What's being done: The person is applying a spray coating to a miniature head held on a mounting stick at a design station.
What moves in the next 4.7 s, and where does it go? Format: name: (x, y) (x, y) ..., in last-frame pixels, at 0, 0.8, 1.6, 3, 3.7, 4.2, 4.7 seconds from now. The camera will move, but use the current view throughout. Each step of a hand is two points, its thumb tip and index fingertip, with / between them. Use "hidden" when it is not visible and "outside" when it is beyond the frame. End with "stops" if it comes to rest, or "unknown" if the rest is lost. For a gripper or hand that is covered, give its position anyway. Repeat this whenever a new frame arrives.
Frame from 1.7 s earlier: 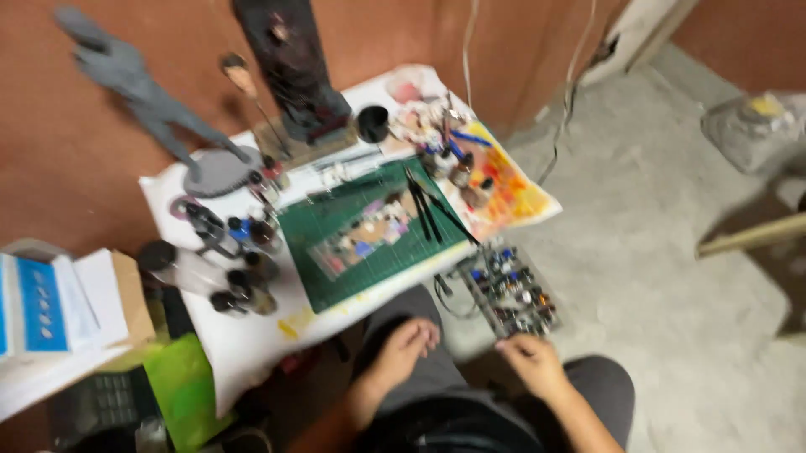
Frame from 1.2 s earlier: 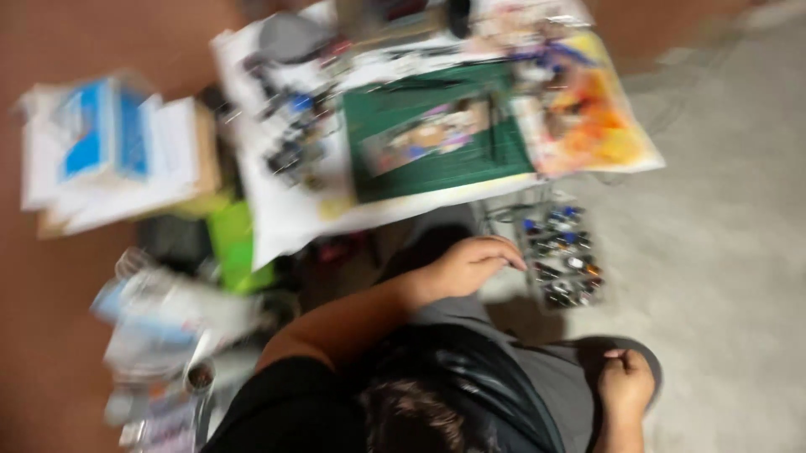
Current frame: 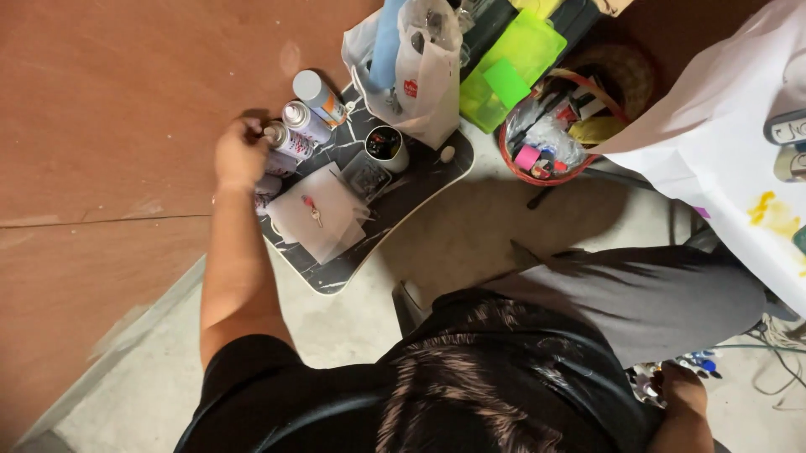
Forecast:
left hand: (265, 139)/(260, 125) (225, 159)/(228, 142) (254, 171)/(247, 152) (281, 166)/(253, 158) (266, 151)/(247, 155) (279, 163)/(245, 152) (213, 178)/(210, 174)
right hand: (662, 369)/(652, 379) (660, 380)/(660, 389) (664, 380)/(660, 390) (661, 387)/(660, 386) (670, 372)/(659, 380) (666, 377)/(663, 379) (661, 381)/(663, 381)

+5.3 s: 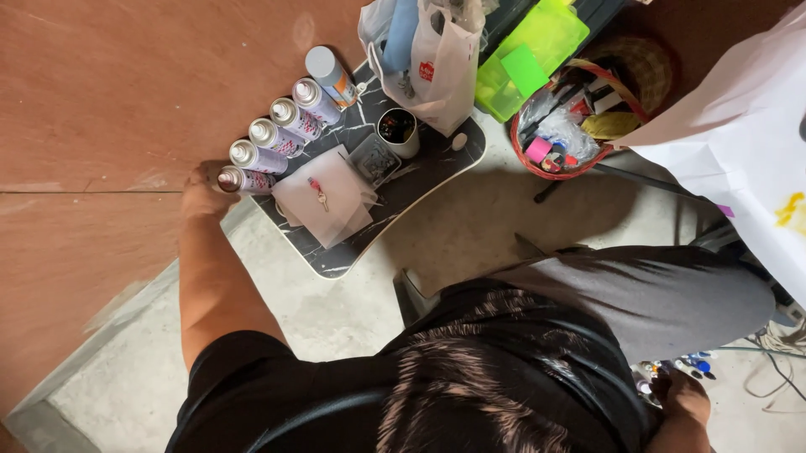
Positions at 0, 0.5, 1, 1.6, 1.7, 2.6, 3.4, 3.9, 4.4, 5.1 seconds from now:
white Bosny spray can: (258, 157) (258, 157) (266, 158) (324, 134) (388, 134) outside hidden hidden hidden outside
left hand: (237, 198)/(208, 168) (244, 174)/(225, 144) (268, 171)/(240, 143) (312, 129)/(290, 81) (363, 125)/(345, 68) outside (698, 342)/(704, 341) (679, 354)/(687, 357) (686, 361)/(688, 362) (691, 362)/(692, 358)
right hand: (657, 383)/(660, 381) (655, 373)/(658, 374) (654, 383)/(662, 386) (647, 376)/(656, 380) (651, 378)/(659, 376) outside unknown

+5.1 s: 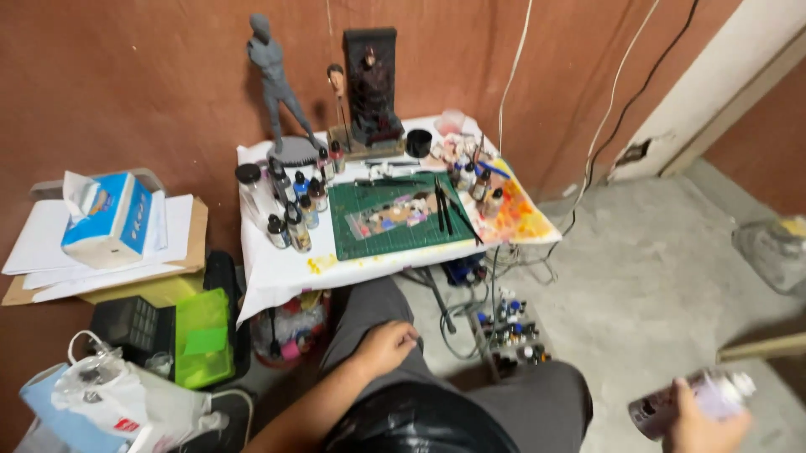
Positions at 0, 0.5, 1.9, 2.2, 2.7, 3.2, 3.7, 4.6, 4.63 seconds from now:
white Bosny spray can: (690, 403) (702, 415) (668, 406) (657, 381) (653, 382) (648, 383) (637, 373) (644, 409) (646, 409)
right hand: (708, 395)/(724, 409) (721, 405)/(716, 391) (672, 376)/(691, 379) (679, 379)/(677, 371) (660, 365)/(688, 359) (669, 375)/(667, 361) (640, 367)/(669, 362) (639, 368)/(641, 366) (643, 366)/(644, 367)

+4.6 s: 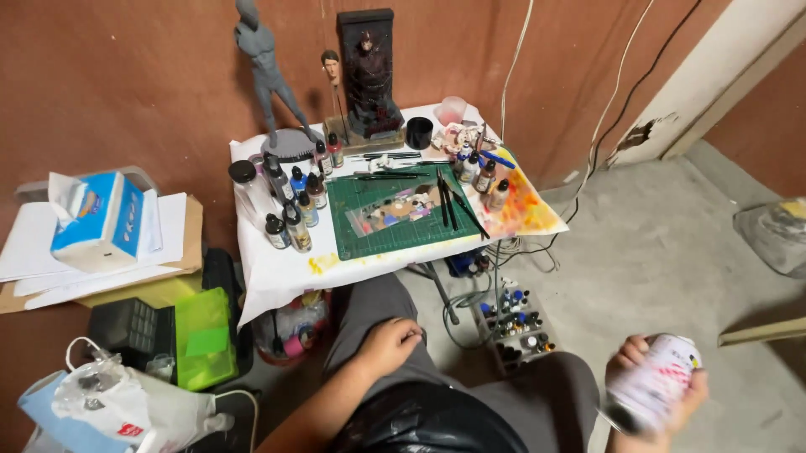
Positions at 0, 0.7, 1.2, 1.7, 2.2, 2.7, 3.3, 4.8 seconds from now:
white Bosny spray can: (652, 383) (627, 358) (628, 336) (630, 358) (611, 338) (587, 332) (589, 322) (599, 348)
right hand: (649, 341)/(650, 342) (651, 348)/(642, 332) (622, 334)/(651, 326) (631, 328)/(644, 328) (643, 331)/(640, 319) (595, 323)/(616, 309) (591, 321)/(614, 306) (600, 319)/(619, 312)

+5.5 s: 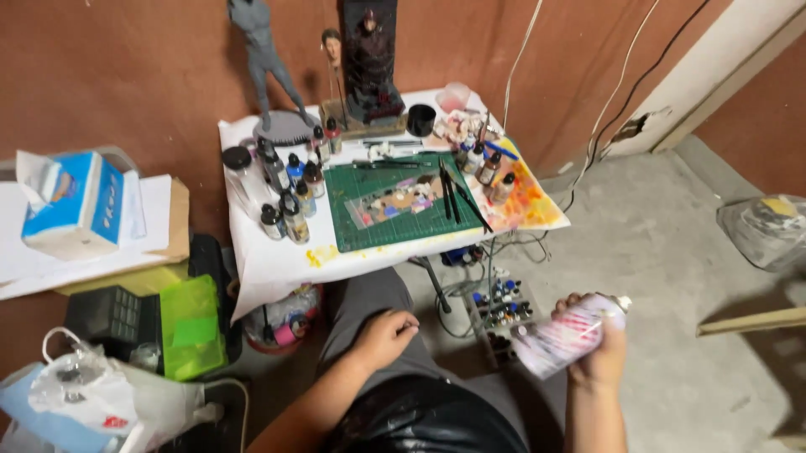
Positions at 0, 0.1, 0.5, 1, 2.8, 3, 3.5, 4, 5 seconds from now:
white Bosny spray can: (569, 335) (575, 314) (576, 315) (534, 324) (714, 375) (698, 372) (650, 334) (658, 367) (686, 389)
miniature head on a mounting stick: (331, 45) (331, 45) (331, 45) (331, 45) (331, 45) (331, 45) (328, 24) (320, 33) outside
left hand: (414, 327)/(417, 325) (413, 324)/(416, 323) (414, 324)/(417, 323) (434, 335)/(435, 320) (413, 318)/(415, 307) (421, 265)/(425, 245) (343, 71)/(316, 63) (334, 77)/(332, 70) (359, 28)/(367, 21)
right hand: (597, 317)/(588, 298) (571, 314)/(589, 294) (572, 315)/(590, 297) (551, 311)/(558, 292) (748, 347)/(738, 341) (725, 345)/(761, 337) (681, 328)/(716, 321) (688, 354)/(725, 353) (731, 385)/(747, 386)

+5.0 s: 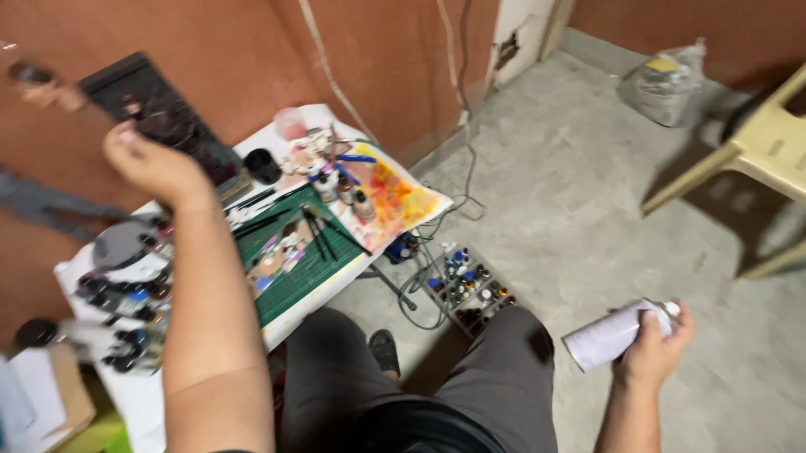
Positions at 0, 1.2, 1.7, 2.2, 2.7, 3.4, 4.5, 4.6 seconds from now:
white Bosny spray can: (617, 333) (580, 313) (641, 322) (690, 337) outside (777, 366) (730, 358) (787, 360)
miniature head on a mounting stick: (38, 84) (397, 142) (505, 154) (612, 162) (597, 160) (571, 180) (601, 192) (599, 194)
left hand: (123, 141)/(129, 128) (400, 234)/(398, 232) (466, 232)/(464, 230) (534, 223)/(539, 222) (531, 221)/(534, 219) (504, 232)/(507, 229) (527, 238)/(532, 234) (528, 238)/(533, 235)
right hand: (650, 314)/(666, 307) (602, 291)/(635, 271) (679, 309)/(712, 306) (726, 324)/(768, 326) outside outside outside (788, 348)/outside

